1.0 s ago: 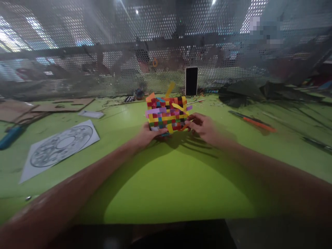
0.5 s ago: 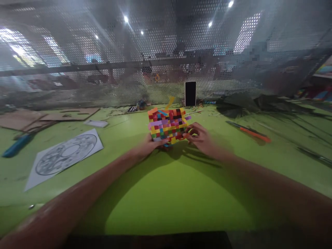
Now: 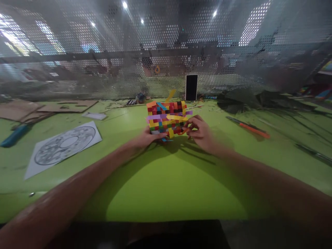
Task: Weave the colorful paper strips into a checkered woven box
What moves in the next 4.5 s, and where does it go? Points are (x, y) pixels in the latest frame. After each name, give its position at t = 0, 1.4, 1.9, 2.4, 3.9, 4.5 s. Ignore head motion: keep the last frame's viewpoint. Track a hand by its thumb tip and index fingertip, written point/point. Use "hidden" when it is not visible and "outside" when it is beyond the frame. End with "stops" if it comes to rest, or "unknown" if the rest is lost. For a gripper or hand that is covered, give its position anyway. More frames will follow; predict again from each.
left hand: (169, 135)/(166, 130) (173, 133)/(171, 135) stops

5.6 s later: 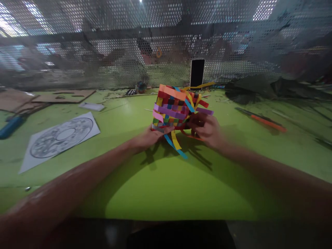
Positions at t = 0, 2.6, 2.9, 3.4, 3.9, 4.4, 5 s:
colorful woven paper strip piece: (174, 110) (175, 111) (165, 102) (172, 106) (174, 108) (166, 106) (169, 110)
left hand: (178, 129)/(175, 126) (175, 129)/(174, 125) (169, 117)/(173, 116) (172, 121)/(178, 122) (173, 124)/(174, 125) (166, 119)/(173, 118) (175, 127)/(175, 128)
right hand: (188, 124)/(190, 126) (186, 123)/(187, 125) (188, 122)/(189, 120) (186, 121)/(188, 122) (185, 122)/(187, 122) (182, 130)/(177, 122) (182, 123)/(182, 125)

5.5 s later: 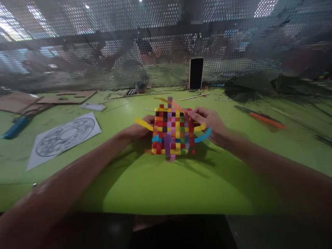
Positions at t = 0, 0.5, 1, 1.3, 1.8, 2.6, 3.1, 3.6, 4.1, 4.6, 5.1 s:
colorful woven paper strip piece: (173, 131) (170, 134) (170, 133) (168, 132) (169, 133) (169, 134) (169, 133) (167, 132) (168, 133) (166, 135) (166, 138)
left hand: (165, 131)/(166, 127) (167, 127)/(171, 118) (165, 122)/(168, 114) (165, 120)/(166, 114) (166, 121)/(167, 114) (167, 122)/(171, 116) (167, 122)/(170, 116) (166, 120)/(167, 112) (168, 120)/(167, 116) (170, 123)/(168, 118) (173, 125)/(171, 120)
right hand: (185, 113)/(189, 119) (182, 120)/(186, 122) (183, 116)/(188, 120) (188, 114)/(191, 117) (185, 122)/(190, 125) (186, 123)/(191, 126) (187, 120)/(189, 123) (187, 119)/(188, 123) (183, 121)/(186, 126) (180, 125)/(183, 131) (179, 126)/(184, 132)

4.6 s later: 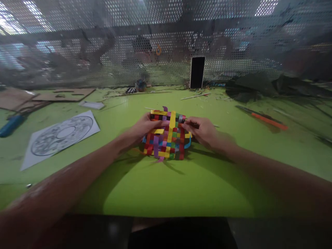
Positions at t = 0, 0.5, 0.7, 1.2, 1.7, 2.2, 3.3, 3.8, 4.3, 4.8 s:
colorful woven paper strip piece: (166, 135) (167, 138) (167, 137) (167, 137) (166, 137) (167, 139) (172, 140) (172, 138) (175, 142) (175, 141)
left hand: (171, 123)/(168, 118) (174, 124)/(172, 120) (173, 125)/(170, 120) (172, 124)/(168, 119) (174, 128)/(170, 121) (177, 128)/(173, 123) (179, 130)/(176, 125) (178, 127)/(173, 123) (178, 137)/(180, 127) (177, 138)/(176, 128)
right hand: (181, 124)/(183, 131) (180, 125)/(185, 132) (182, 123)/(188, 132) (180, 124)/(182, 130) (179, 125)/(181, 132) (180, 128)/(184, 132) (181, 130)/(184, 120) (185, 127)/(184, 128) (184, 131)/(176, 129) (183, 129)/(186, 132)

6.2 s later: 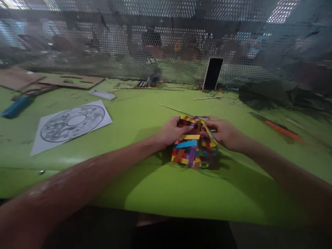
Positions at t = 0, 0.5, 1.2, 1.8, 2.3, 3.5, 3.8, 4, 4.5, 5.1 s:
colorful woven paper strip piece: (195, 143) (195, 144) (192, 143) (188, 134) (192, 136) (196, 137) (199, 138) (200, 140) (201, 141) (202, 144)
left hand: (195, 127)/(193, 126) (201, 132)/(196, 128) (198, 129)/(194, 123) (192, 125)/(188, 119) (192, 124)/(191, 117) (195, 122)/(196, 122) (197, 123)/(197, 124) (198, 124)/(197, 124) (198, 126)/(197, 125) (202, 130)/(200, 128)
right hand: (198, 135)/(200, 136) (199, 131)/(195, 133) (195, 129)/(198, 131) (204, 120)/(204, 120) (200, 126)/(201, 120) (197, 126)/(191, 122) (197, 126)/(197, 126) (197, 125)/(198, 126) (198, 126)/(201, 129) (198, 130)/(201, 130)

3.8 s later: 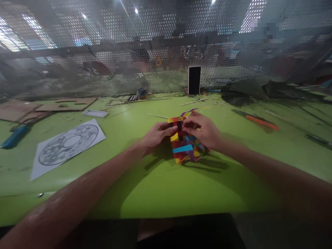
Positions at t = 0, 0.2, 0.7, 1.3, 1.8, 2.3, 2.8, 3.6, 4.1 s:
colorful woven paper strip piece: (186, 140) (186, 142) (188, 142) (189, 145) (182, 134) (175, 137) (175, 137) (180, 126) (181, 120)
left hand: (181, 127)/(182, 127) (181, 127)/(183, 127) (182, 129)/(183, 128) (184, 132)/(185, 130) (176, 123)/(175, 122) (177, 125)/(174, 120) (177, 123)/(173, 121) (164, 111)/(170, 120) (173, 131)/(177, 117)
right hand: (182, 129)/(183, 129) (182, 128)/(184, 129) (183, 129)/(187, 131) (185, 133)/(187, 132) (189, 122)/(193, 120) (186, 128)/(185, 121) (185, 128)/(183, 122) (190, 118)/(189, 114) (192, 123)/(192, 116)

